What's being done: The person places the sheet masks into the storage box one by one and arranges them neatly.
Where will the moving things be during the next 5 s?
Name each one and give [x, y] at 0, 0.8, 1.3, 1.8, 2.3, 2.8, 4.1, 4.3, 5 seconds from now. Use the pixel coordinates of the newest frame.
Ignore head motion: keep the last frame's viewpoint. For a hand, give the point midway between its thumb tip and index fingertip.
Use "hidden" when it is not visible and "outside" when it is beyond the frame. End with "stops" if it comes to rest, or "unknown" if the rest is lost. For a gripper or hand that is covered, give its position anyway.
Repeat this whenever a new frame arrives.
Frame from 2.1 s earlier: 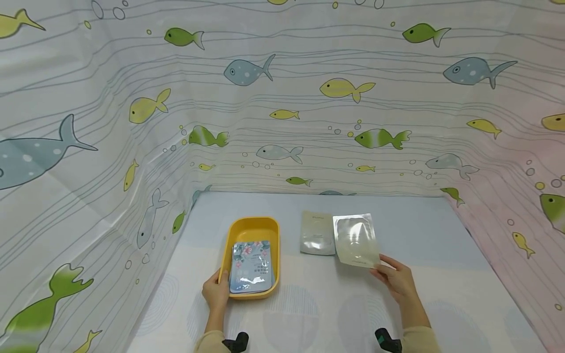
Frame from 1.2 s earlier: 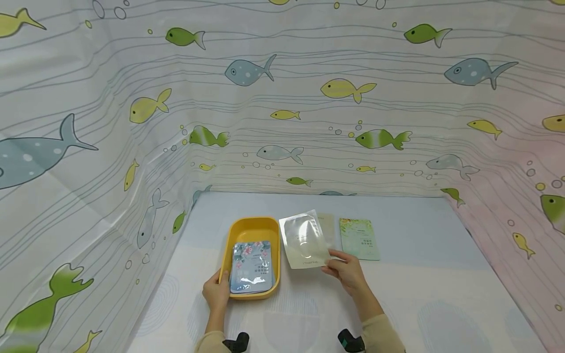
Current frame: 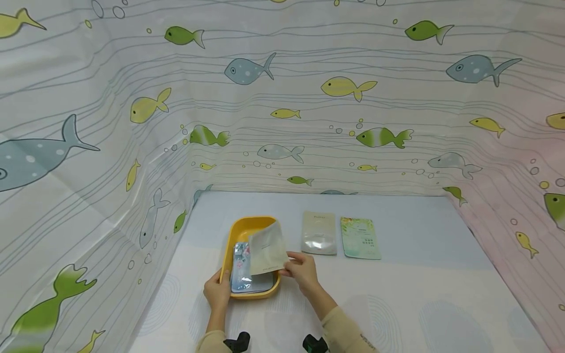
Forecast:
glossy pale gold sheet mask packet: [267, 249] [257, 259] [255, 260] stops
right hand: [280, 262] [268, 271] [266, 273] [264, 276] [273, 269] [329, 252] [375, 254] [375, 256] [379, 263]

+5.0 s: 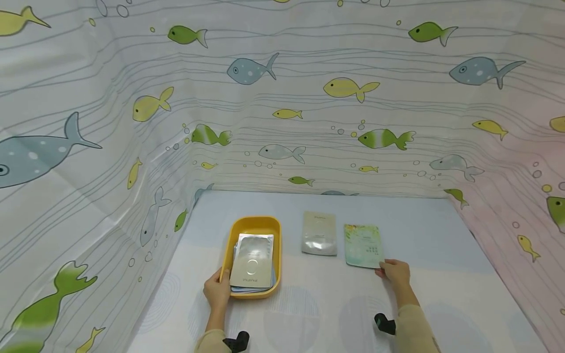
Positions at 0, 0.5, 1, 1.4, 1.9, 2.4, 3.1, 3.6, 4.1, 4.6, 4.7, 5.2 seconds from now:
green floral sheet mask packet: [364, 246] [363, 250] [361, 250] [352, 242] [326, 239] [299, 242] [267, 250] [261, 255] [256, 258] stops
right hand: [380, 265] [379, 272] [379, 272] [369, 263] [344, 258] [315, 259] [282, 262] [274, 267] [267, 270] stops

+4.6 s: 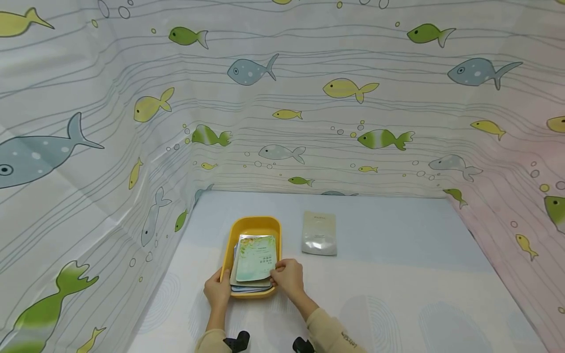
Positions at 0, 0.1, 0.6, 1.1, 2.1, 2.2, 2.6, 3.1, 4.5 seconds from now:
right hand: [268, 272] [268, 273] [267, 273] [317, 250] [330, 251] stops

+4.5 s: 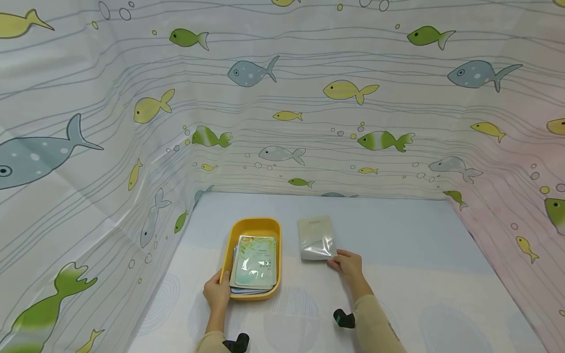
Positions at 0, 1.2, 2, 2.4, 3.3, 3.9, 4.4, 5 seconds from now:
cream and white sheet mask packet: [317, 238] [317, 231] [314, 230] [312, 229] [301, 230] [284, 236] [269, 243] [258, 254]
right hand: [331, 257] [331, 251] [330, 249] [326, 247] [316, 249] [300, 254] [284, 259] [270, 268]

